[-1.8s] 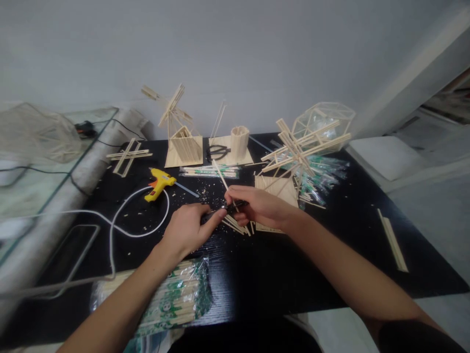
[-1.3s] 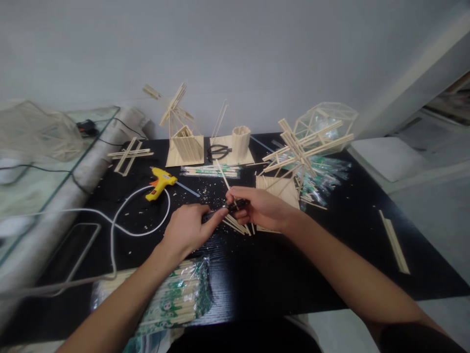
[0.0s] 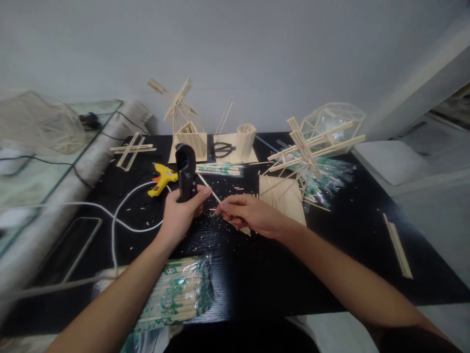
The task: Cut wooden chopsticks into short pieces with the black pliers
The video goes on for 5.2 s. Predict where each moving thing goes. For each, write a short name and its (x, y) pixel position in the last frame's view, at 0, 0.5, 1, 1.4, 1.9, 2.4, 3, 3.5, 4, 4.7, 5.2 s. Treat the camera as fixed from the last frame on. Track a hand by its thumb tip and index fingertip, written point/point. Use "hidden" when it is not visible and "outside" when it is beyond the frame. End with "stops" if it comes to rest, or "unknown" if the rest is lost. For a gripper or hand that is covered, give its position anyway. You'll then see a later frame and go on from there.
black pliers: (186, 173) (187, 172) (194, 173) (199, 176) (199, 176) (199, 176) (195, 174) (202, 177) (205, 181) (219, 191) (219, 192)
wooden chopstick: (209, 190) (210, 196) (213, 201) (215, 206) (215, 206) (214, 206) (215, 205) (217, 206) (218, 210) (210, 186) (208, 185)
left hand: (210, 189)/(206, 192) (211, 189)/(203, 196) (213, 191)/(205, 199) (216, 194)/(207, 201) (214, 192)/(206, 201) (214, 193)/(206, 202) (212, 191)/(206, 202) (215, 195)/(209, 203) (218, 198)/(212, 203) (205, 204)/(208, 196) (202, 205)/(206, 194)
right hand: (219, 207)/(217, 216) (220, 222)/(223, 219) (224, 221)/(223, 226) (227, 218)/(225, 224) (235, 198)/(232, 201) (220, 230)/(223, 230) (226, 212)/(221, 206) (223, 217)/(231, 203) (218, 213)/(221, 212) (225, 199)/(232, 195) (225, 197)/(230, 197)

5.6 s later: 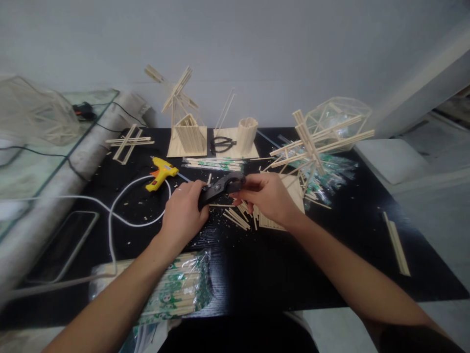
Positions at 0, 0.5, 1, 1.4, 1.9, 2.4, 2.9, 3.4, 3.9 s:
black pliers: (220, 187) (221, 187) (221, 186) (222, 186) (202, 172) (207, 175) (209, 178) (207, 177) (212, 180)
wooden chopstick: (209, 180) (210, 182) (211, 181) (211, 182) (212, 202) (220, 206) (221, 206) (227, 194) (226, 200)
short chopstick piece: hidden hidden hidden hidden (234, 202) (225, 215) (225, 216) (229, 209) (229, 214)
left hand: (203, 200)/(206, 190) (203, 201)/(207, 195) (203, 200)/(207, 192) (205, 202)/(208, 198) (215, 190)/(209, 197) (221, 194)/(215, 201) (222, 198)/(216, 201) (223, 196)/(220, 191) (224, 202)/(224, 191)
right hand: (226, 193)/(233, 194) (229, 193)/(233, 193) (229, 192)/(234, 195) (230, 193)/(234, 194) (225, 192)/(222, 195) (216, 208)/(219, 206) (216, 211)/(225, 200) (222, 199)/(232, 189) (222, 201)/(231, 191)

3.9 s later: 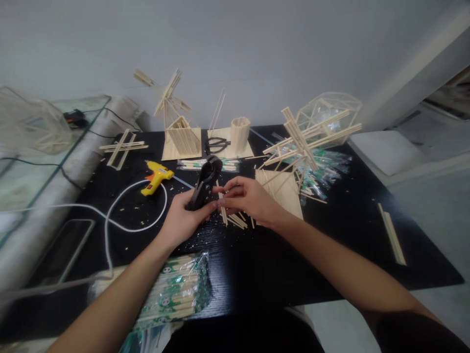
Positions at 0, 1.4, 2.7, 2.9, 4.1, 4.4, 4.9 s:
black pliers: (206, 181) (215, 195) (196, 176) (202, 181) (215, 190) (215, 190) (207, 190)
wooden chopstick: (221, 200) (220, 184) (232, 177) (230, 175) (219, 178) (218, 178) (213, 176)
left hand: (219, 203)/(219, 191) (225, 218)/(222, 182) (198, 186)/(198, 184) (201, 191)/(198, 182) (206, 203)/(204, 201) (200, 206)/(203, 201) (202, 196)/(196, 194)
right hand: (216, 202)/(226, 191) (216, 202)/(221, 197) (231, 183)/(232, 185) (231, 183)/(231, 186) (231, 189)/(232, 198) (230, 191)/(232, 200) (234, 189)/(235, 191)

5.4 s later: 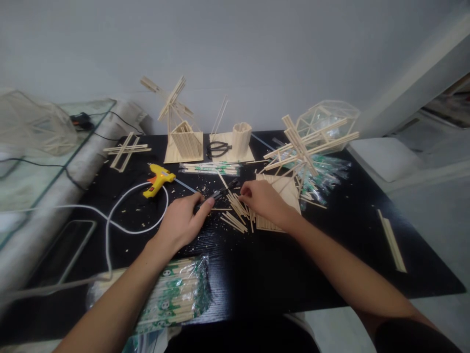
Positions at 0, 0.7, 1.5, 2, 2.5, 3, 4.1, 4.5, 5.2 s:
black pliers: (218, 195) (221, 200) (228, 206) (219, 194) (215, 188) (215, 188) (215, 194) (214, 193) (207, 178)
wooden chopstick: (223, 181) (231, 186) (238, 194) (239, 176) hidden hidden hidden hidden hidden
wooden chopstick: hidden hidden hidden hidden hidden hidden (281, 206) (304, 252) (236, 169)
left hand: (214, 198)/(204, 213) (220, 203)/(206, 217) (225, 209)/(206, 227) (215, 198)/(197, 217) (211, 193)/(197, 212) (213, 192)/(201, 216) (215, 195)/(203, 217) (214, 194)/(201, 216) (202, 186)/(197, 208)
right hand: (241, 196)/(241, 197) (231, 183)/(226, 193) (232, 190)/(234, 196) (239, 176)/(238, 188) (236, 183)/(233, 191) (272, 233)/(282, 243) (286, 226)/(281, 221) (312, 262)/(308, 266) (235, 168)/(236, 182)

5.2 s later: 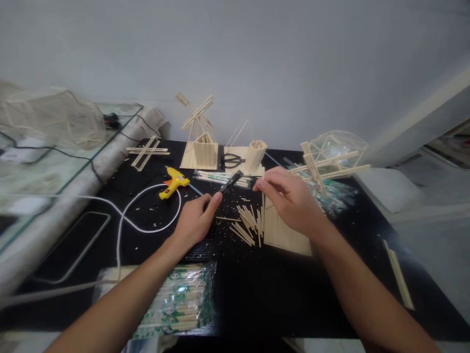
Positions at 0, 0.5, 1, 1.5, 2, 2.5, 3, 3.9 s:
wooden chopstick: (258, 183) (247, 185) (247, 187) (247, 188) (245, 189) (246, 189) (251, 192) (250, 190)
left hand: (220, 195)/(212, 214) (222, 197)/(219, 204) (225, 201)/(219, 207) (225, 201)/(216, 211) (225, 200)/(214, 212) (224, 201)/(214, 212) (224, 203)/(218, 210) (224, 202)/(213, 219)
right hand: (258, 182)/(256, 195) (248, 186)/(244, 193) (244, 191)/(250, 203) (243, 191)/(248, 204) (243, 192)/(239, 200) (243, 191)/(241, 201) stops

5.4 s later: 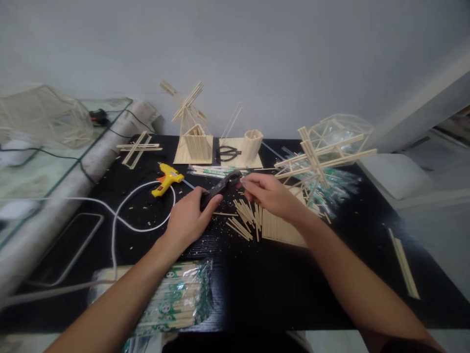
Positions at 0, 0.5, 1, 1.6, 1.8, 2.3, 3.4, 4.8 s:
black pliers: (221, 186) (224, 191) (224, 191) (224, 195) (225, 195) (223, 193) (221, 183) (224, 188)
wooden chopstick: (242, 178) (244, 184) (244, 186) (244, 188) (245, 190) (248, 185) (242, 179) (244, 183)
left hand: (219, 196)/(208, 199) (222, 200)/(211, 198) (222, 202)/(211, 199) (226, 205)/(211, 199) (226, 206)/(211, 199) (224, 203)/(209, 198) (217, 194)/(209, 195) (220, 199)/(208, 205)
right hand: (241, 182)/(242, 193) (237, 194)/(235, 187) (237, 196)/(237, 191) (238, 197)/(239, 195) (239, 194)/(242, 197) (243, 192)/(245, 194) (243, 182)/(243, 191) (235, 189)/(239, 200)

